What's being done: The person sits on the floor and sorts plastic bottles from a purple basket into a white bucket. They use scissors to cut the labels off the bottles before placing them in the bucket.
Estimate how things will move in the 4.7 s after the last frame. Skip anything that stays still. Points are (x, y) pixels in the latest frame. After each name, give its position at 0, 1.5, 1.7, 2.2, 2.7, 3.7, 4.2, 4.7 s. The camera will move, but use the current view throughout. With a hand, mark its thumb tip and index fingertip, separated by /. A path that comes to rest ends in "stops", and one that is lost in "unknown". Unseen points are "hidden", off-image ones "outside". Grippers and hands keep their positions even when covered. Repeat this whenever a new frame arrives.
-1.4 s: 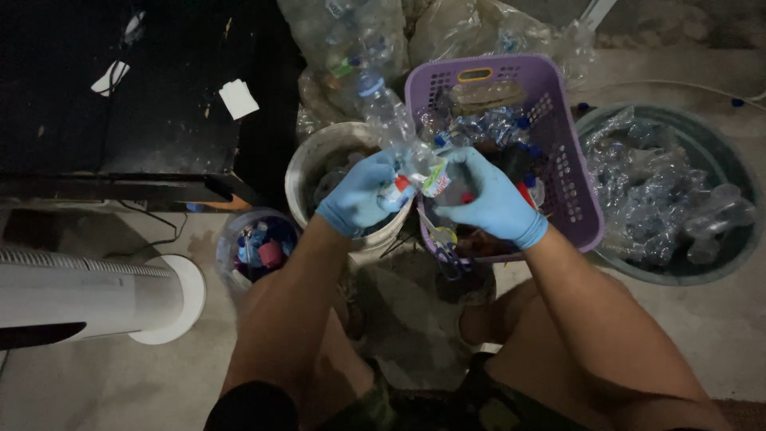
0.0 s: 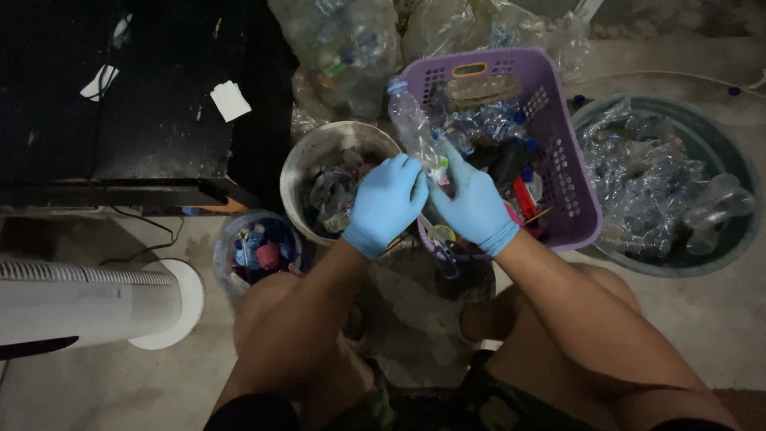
clear plastic bottle: (419, 138) (429, 136) (445, 136) (445, 124) (423, 120) (446, 126) (441, 130) (402, 176)
red, white and green label: (436, 174) (426, 174) (428, 176) (415, 173) (425, 165) (364, 126) (345, 161) hidden
left hand: (423, 177)/(414, 183) (427, 173)/(410, 174) (440, 181)/(419, 176) (419, 172)/(407, 178) (433, 168)/(418, 153) (363, 136)/(347, 116) (359, 164)/(340, 155) (335, 116)/(405, 88)
right hand: (429, 188)/(441, 143) (426, 191)/(427, 152) (437, 174)/(431, 154) (434, 172)/(452, 144) (419, 180)/(438, 129) (443, 169)/(471, 119) (432, 175)/(455, 131) (423, 207)/(385, 181)

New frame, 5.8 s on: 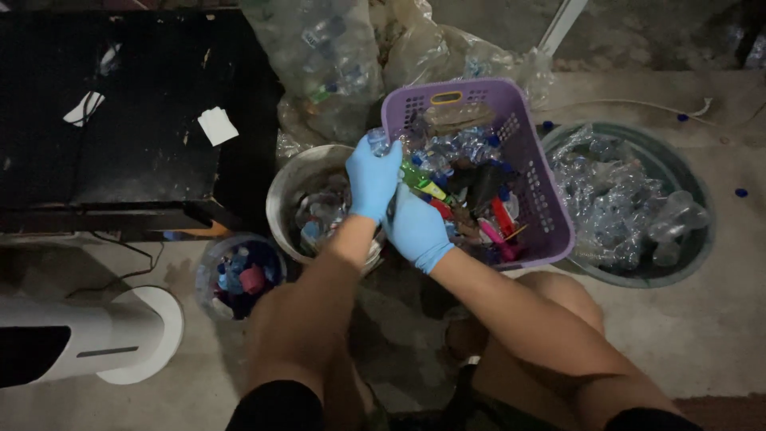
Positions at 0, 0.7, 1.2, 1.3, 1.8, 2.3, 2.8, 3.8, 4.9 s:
clear plastic bottle: (387, 180) (393, 200) (382, 190) (385, 194) (402, 179) (386, 190) (394, 210) (533, 148) (625, 214)
left hand: (394, 142)/(387, 142) (380, 146)/(395, 130) (390, 159)/(382, 164) (390, 161)/(384, 166) (356, 111)/(386, 110) (386, 133)/(391, 148) (394, 175)/(395, 183) (410, 199)/(382, 178) (398, 191)/(366, 162)
right hand: (385, 216)/(397, 200) (408, 193)/(421, 250) (381, 218)/(394, 210) (390, 225)/(397, 212) (407, 181)/(406, 190) (373, 217)/(374, 210) (400, 235)/(400, 231) (530, 173)/(533, 170) (640, 205)/(653, 228)

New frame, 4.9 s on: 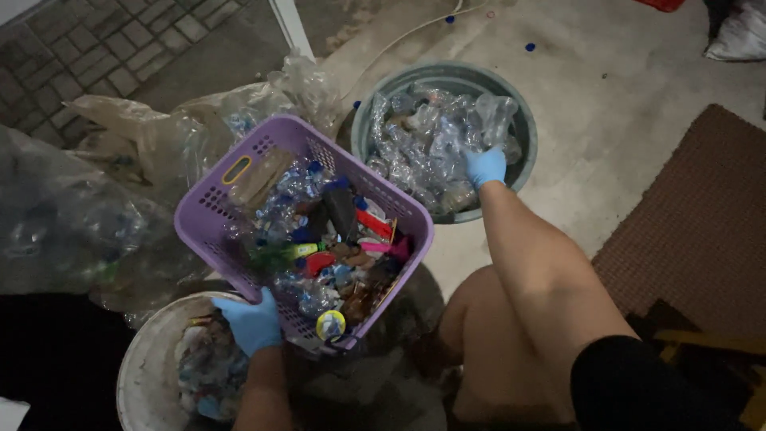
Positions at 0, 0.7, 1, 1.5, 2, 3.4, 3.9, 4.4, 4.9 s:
clear plastic bottle: hidden hidden hidden (303, 189) (298, 184) (260, 333) (270, 349) (266, 376) (246, 370)
blue and yellow label: hidden hidden hidden hidden hidden (261, 324) (268, 334) (267, 361) (235, 351)
left hand: (264, 292)/(209, 298) (263, 284)/(221, 296) (259, 282)/(219, 294) (247, 285)/(213, 298) (249, 289)/(217, 300) (273, 380)/(261, 343) (290, 415)/(290, 378) (264, 362)/(264, 333) (269, 355)/(230, 314)
right hand: (457, 144)/(484, 149) (366, 159)/(382, 131) (332, 188)/(335, 173) (298, 205)/(310, 206) (304, 192)/(322, 187) (240, 255)/(251, 268) (251, 265)/(251, 269) (202, 305)/(205, 310) (198, 319)/(204, 319)

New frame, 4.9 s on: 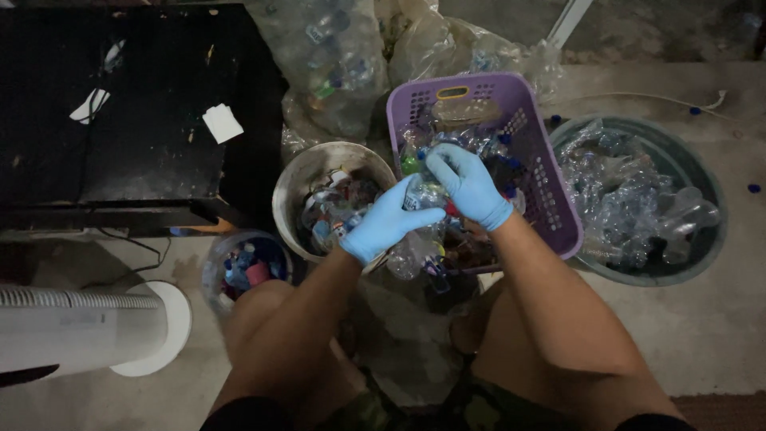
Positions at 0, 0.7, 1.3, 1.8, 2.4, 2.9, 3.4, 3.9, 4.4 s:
clear plastic bottle: (421, 215) (384, 191) (374, 167) (370, 169) (353, 158) (362, 163) (361, 161) (336, 152) (345, 153)
blue and yellow label: (426, 198) (383, 170) (369, 151) (376, 153) (352, 141) (369, 147) (367, 147) (337, 137) (348, 141)
dark-handled scissors: (436, 275) (436, 275) (428, 251) (436, 224) (414, 227) (402, 224) (404, 224) (423, 210) (431, 247)
left hand: (458, 216)/(434, 174) (416, 176)/(391, 162) (379, 148)/(356, 131) (366, 148)/(364, 120) (342, 129)/(332, 115) (365, 140)/(343, 121) (364, 140)/(341, 120) (320, 127)/(319, 114) (339, 129)/(334, 115)
right hand: (429, 157)/(425, 161) (421, 205)/(434, 189) (436, 270)/(434, 258) (448, 239)/(450, 226) (406, 228)/(393, 221) (393, 225)/(381, 221) (394, 223)/(392, 228) (424, 218)/(413, 202) (444, 257)/(444, 250)

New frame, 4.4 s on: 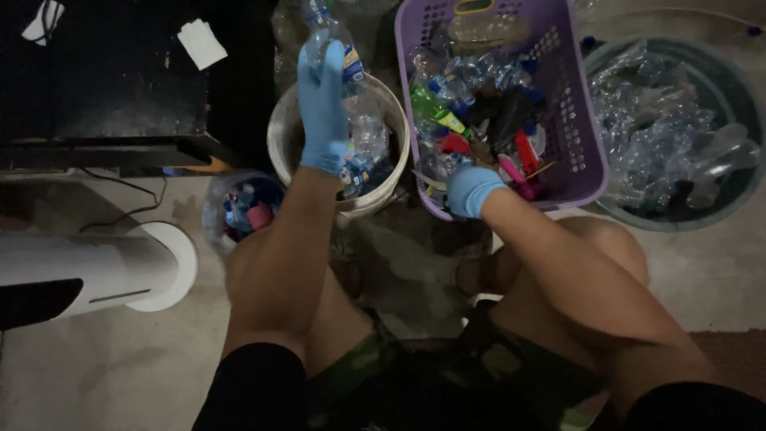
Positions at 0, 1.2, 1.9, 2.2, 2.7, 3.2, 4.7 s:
clear plastic bottle: (345, 81) (414, 109) (425, 92) (430, 86) (427, 91) (427, 93) (426, 104)
blue and yellow label: (348, 66) (413, 99) (423, 83) (427, 80) (424, 82) (425, 82) (412, 86)
left hand: (337, 50)/(330, 31) (394, 73)/(406, 62) (426, 98)/(415, 97) (419, 96)/(407, 94) (411, 94)/(405, 94) (395, 92)/(390, 85) (393, 90)/(385, 91)
right hand: (454, 200)/(454, 193) (403, 168)/(431, 72) (413, 158)/(433, 68) (415, 153)/(439, 59) (419, 155)/(437, 67) (416, 154)/(442, 68) (456, 134)/(439, 81)

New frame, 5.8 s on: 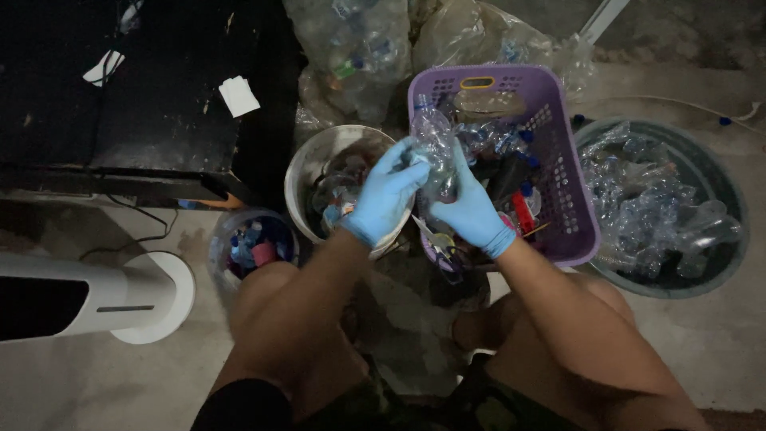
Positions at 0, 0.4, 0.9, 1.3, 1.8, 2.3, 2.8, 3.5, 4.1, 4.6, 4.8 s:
clear plastic bottle: (434, 156) (456, 141) (436, 140) (409, 168) (414, 179) (412, 170) (420, 194) (408, 175) (406, 185) (444, 138) (521, 117)
blue and yellow label: (415, 158) (366, 158) hidden hidden hidden hidden hidden hidden hidden hidden hidden
left hand: (429, 166)/(414, 142) (378, 166)/(386, 159) (357, 143)/(342, 146) (363, 120)/(422, 93) (413, 129)/(425, 123) (431, 145)/(417, 139) (412, 128)/(436, 128) (425, 146)/(425, 150) (408, 160)/(407, 165) (402, 120)/(401, 113) (427, 157)/(414, 149)
right hand: (425, 210)/(455, 141) (448, 193)/(474, 127) (428, 190)/(447, 147) (440, 201)/(386, 193) (429, 208)/(406, 205) (400, 215)/(413, 199) (412, 229)/(401, 223) (398, 207)/(403, 202) (404, 208)/(417, 208) (438, 173)/(447, 169) (508, 142)/(514, 142)

